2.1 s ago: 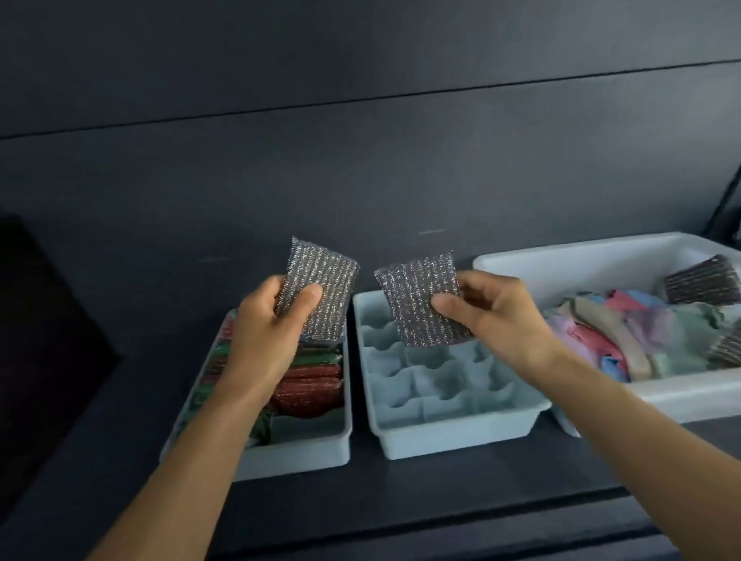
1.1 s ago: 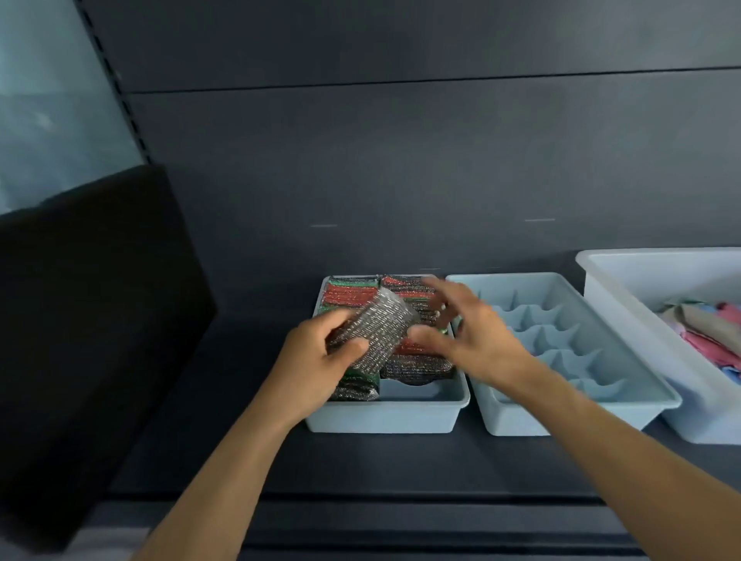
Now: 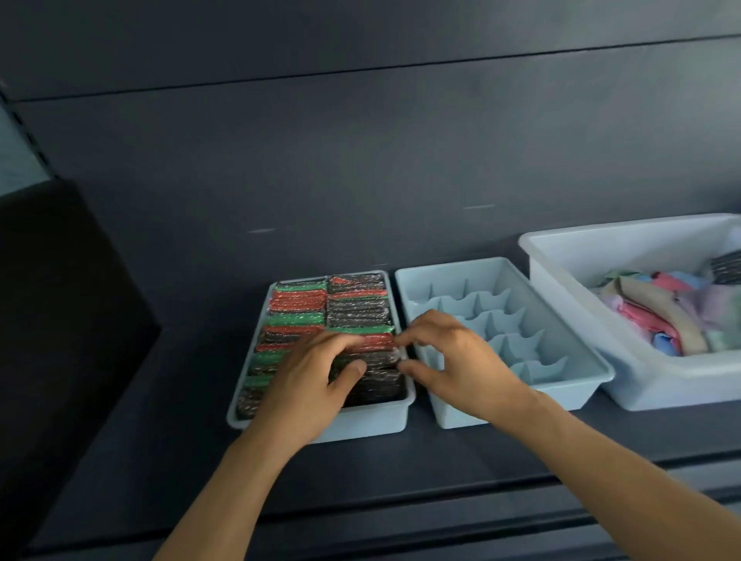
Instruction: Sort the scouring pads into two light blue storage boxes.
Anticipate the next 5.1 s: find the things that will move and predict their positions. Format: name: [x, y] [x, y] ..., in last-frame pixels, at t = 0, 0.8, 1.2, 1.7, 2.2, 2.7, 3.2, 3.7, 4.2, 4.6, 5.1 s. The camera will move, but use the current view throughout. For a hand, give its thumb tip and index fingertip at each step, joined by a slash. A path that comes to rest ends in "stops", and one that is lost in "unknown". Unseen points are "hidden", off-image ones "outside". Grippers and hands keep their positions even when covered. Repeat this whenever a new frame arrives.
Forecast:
gray glittery scouring pad: outside outside [739, 315] [637, 280] [500, 274] [301, 310] [284, 329] [301, 341] [336, 360] [337, 388] [361, 391]
gray glittery scouring pad: [727, 268] outside outside outside [584, 247] [393, 341] [347, 377] [354, 382] [342, 398] hidden hidden
left hand: [365, 358]/[367, 335] outside outside [654, 269]/[649, 267] [496, 259]/[492, 266] [274, 305]/[273, 316] [260, 325]/[264, 330] [281, 332]/[286, 332] [322, 350]/[324, 325] [331, 390]/[350, 354] [347, 373]/[361, 345]
right hand: [399, 364]/[394, 344] outside outside outside [611, 240]/[608, 204] [404, 319]/[400, 305] [366, 366]/[362, 353] [381, 377]/[375, 366] [348, 353]/[337, 326] [352, 382]/[336, 360] [392, 350]/[385, 326]

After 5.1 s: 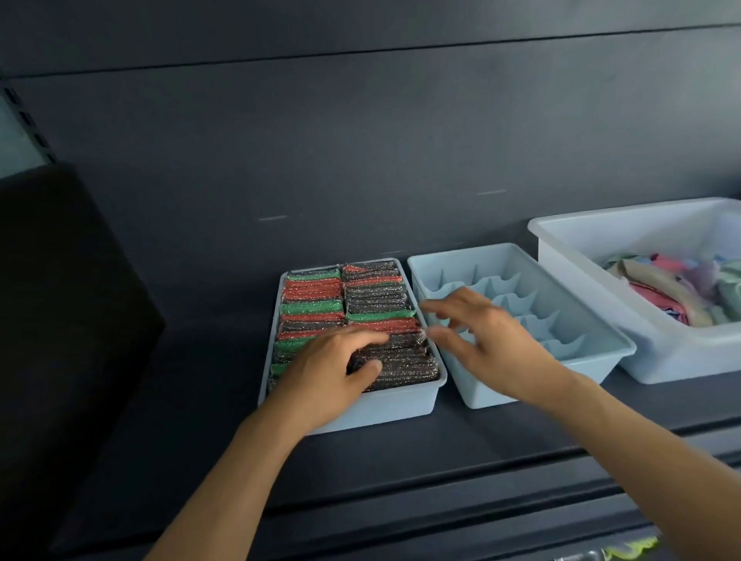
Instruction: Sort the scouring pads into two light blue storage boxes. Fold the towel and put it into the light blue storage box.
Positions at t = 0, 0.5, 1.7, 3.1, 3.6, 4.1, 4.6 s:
beige towel: [668, 287] hidden [621, 167] [537, 139] [533, 167] [507, 185] [518, 186]
left hand: [380, 356]/[391, 327] [560, 282]/[564, 259] [598, 115]/[603, 115] [549, 155]/[531, 172] [527, 186]/[518, 222] [460, 211]/[452, 224] [502, 153]/[515, 171]
right hand: [428, 330]/[416, 308] [609, 266]/[601, 267] [688, 145]/[634, 141] [553, 64]/[538, 76] [543, 77]/[529, 77] [578, 139]/[587, 140] [518, 153]/[514, 159]

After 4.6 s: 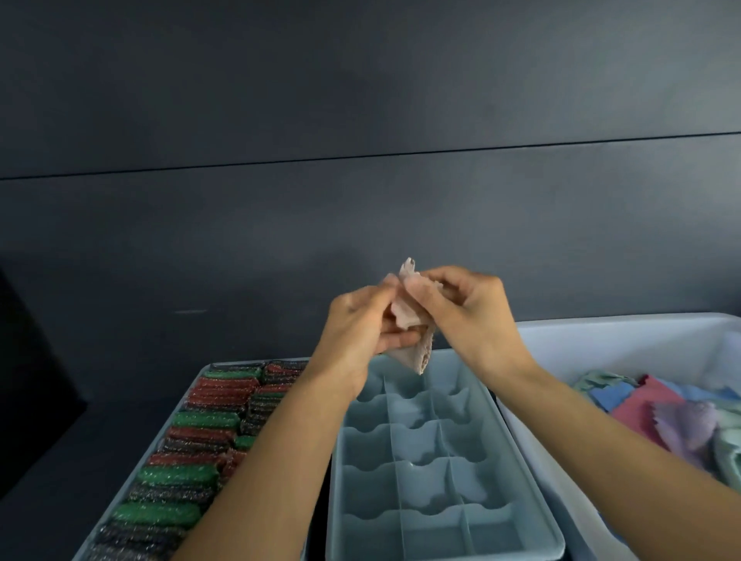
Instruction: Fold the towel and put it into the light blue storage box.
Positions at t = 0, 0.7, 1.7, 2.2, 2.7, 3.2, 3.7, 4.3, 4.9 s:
beige towel: [412, 317] [431, 323] [410, 351] [389, 341] [361, 343] [359, 371] [354, 388] [373, 387] [373, 387]
light pink towel: [576, 445] [576, 445] hidden hidden hidden hidden hidden [571, 434] [481, 293]
left hand: [396, 278]/[419, 295] [410, 340]/[401, 352] [368, 311]/[403, 313] [384, 335]/[382, 326] [354, 352]/[353, 346] [362, 386]/[353, 334] [360, 405]/[352, 351] [512, 384]/[514, 361] [495, 295]/[506, 299]
right hand: [405, 284]/[406, 288] [435, 281]/[432, 278] [442, 332]/[416, 340] [403, 337]/[395, 323] [382, 343]/[375, 343] [369, 380]/[365, 370] [356, 391]/[367, 384] [554, 425]/[588, 413] [478, 355]/[468, 323]

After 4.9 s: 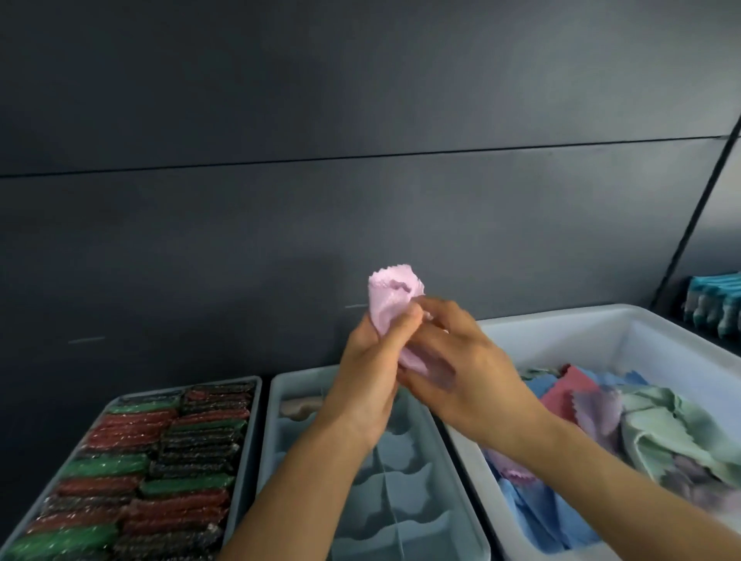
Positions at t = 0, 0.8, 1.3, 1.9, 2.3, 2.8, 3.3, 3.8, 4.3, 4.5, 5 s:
light pink towel: [397, 307] [359, 369] [360, 376] [338, 348] [355, 333] [369, 347] [343, 323] [355, 306] [354, 357] [331, 361] [333, 386]
left hand: [413, 307]/[427, 309] [361, 318]/[312, 262] [306, 283]/[282, 337] [327, 290]/[336, 280] [385, 388]/[373, 379] [323, 359]/[328, 367] [291, 303]/[336, 330] [326, 344]/[296, 316] [339, 340]/[356, 329] [337, 328]/[340, 326] [292, 346]/[319, 350]
right hand: [399, 371]/[388, 337] [361, 266]/[367, 272] [381, 282]/[391, 284] [363, 267]/[361, 243] [355, 247]/[353, 232] [395, 294]/[409, 295] [344, 334]/[351, 330] [370, 301]/[382, 314] [357, 312]/[346, 318] [353, 316]/[324, 342] [366, 362]/[329, 377]

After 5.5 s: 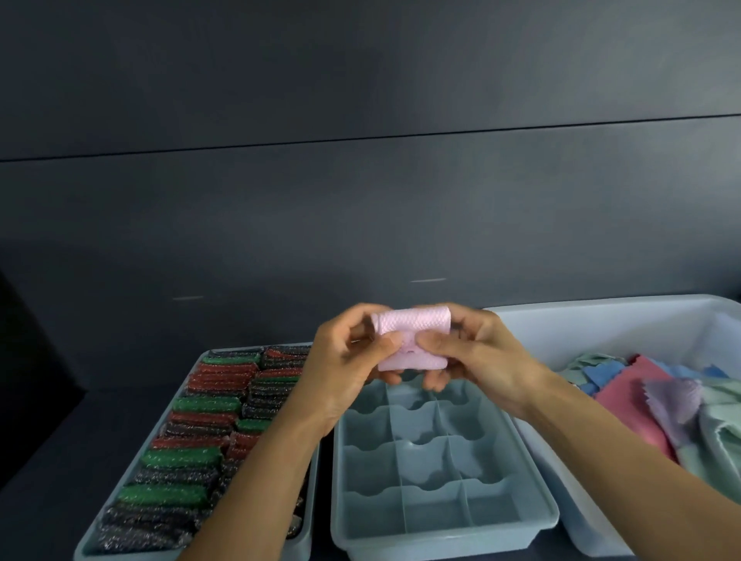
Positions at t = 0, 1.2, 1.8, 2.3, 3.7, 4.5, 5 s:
light pink towel: [412, 338] [398, 371] [412, 365] hidden hidden hidden hidden
light pink towel: hidden hidden hidden [573, 426] [461, 348] [412, 286] [438, 277]
left hand: [398, 336]/[400, 321] [370, 365]/[370, 362] [424, 359]/[413, 339] [490, 374]/[494, 357] [439, 280]/[434, 281] [377, 161]/[404, 182] [420, 330]/[415, 344]
right hand: [415, 335]/[404, 321] [402, 359]/[403, 352] [440, 336]/[427, 328] [585, 391]/[556, 394] [445, 273]/[444, 275] [414, 201]/[411, 213] [467, 190]/[474, 190]

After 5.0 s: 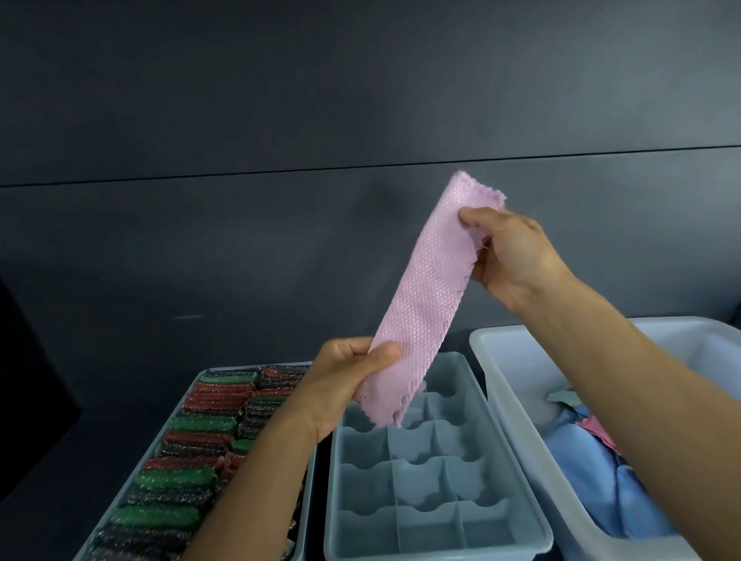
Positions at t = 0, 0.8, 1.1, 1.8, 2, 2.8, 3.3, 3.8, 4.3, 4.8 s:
light pink towel: [430, 298] [385, 317] [414, 304] [421, 322] [425, 318] [417, 347] [417, 340] [435, 347] [442, 374] [446, 388]
left hand: [412, 349]/[408, 363] [361, 281]/[396, 300] [369, 294]/[376, 294] [438, 363]/[438, 378] [404, 321]/[391, 298] [380, 303]/[412, 317] [404, 339]/[409, 324] [422, 356]/[427, 342] [441, 379]/[441, 372] [436, 383]/[431, 381]
right hand: [457, 216]/[463, 216] [380, 328]/[374, 305] [421, 283]/[418, 284] [423, 281]/[417, 288] [430, 279]/[421, 287] [445, 327]/[422, 336] [425, 340]/[415, 324] [444, 353]/[433, 327] [434, 372]/[447, 348] [471, 337]/[459, 332]

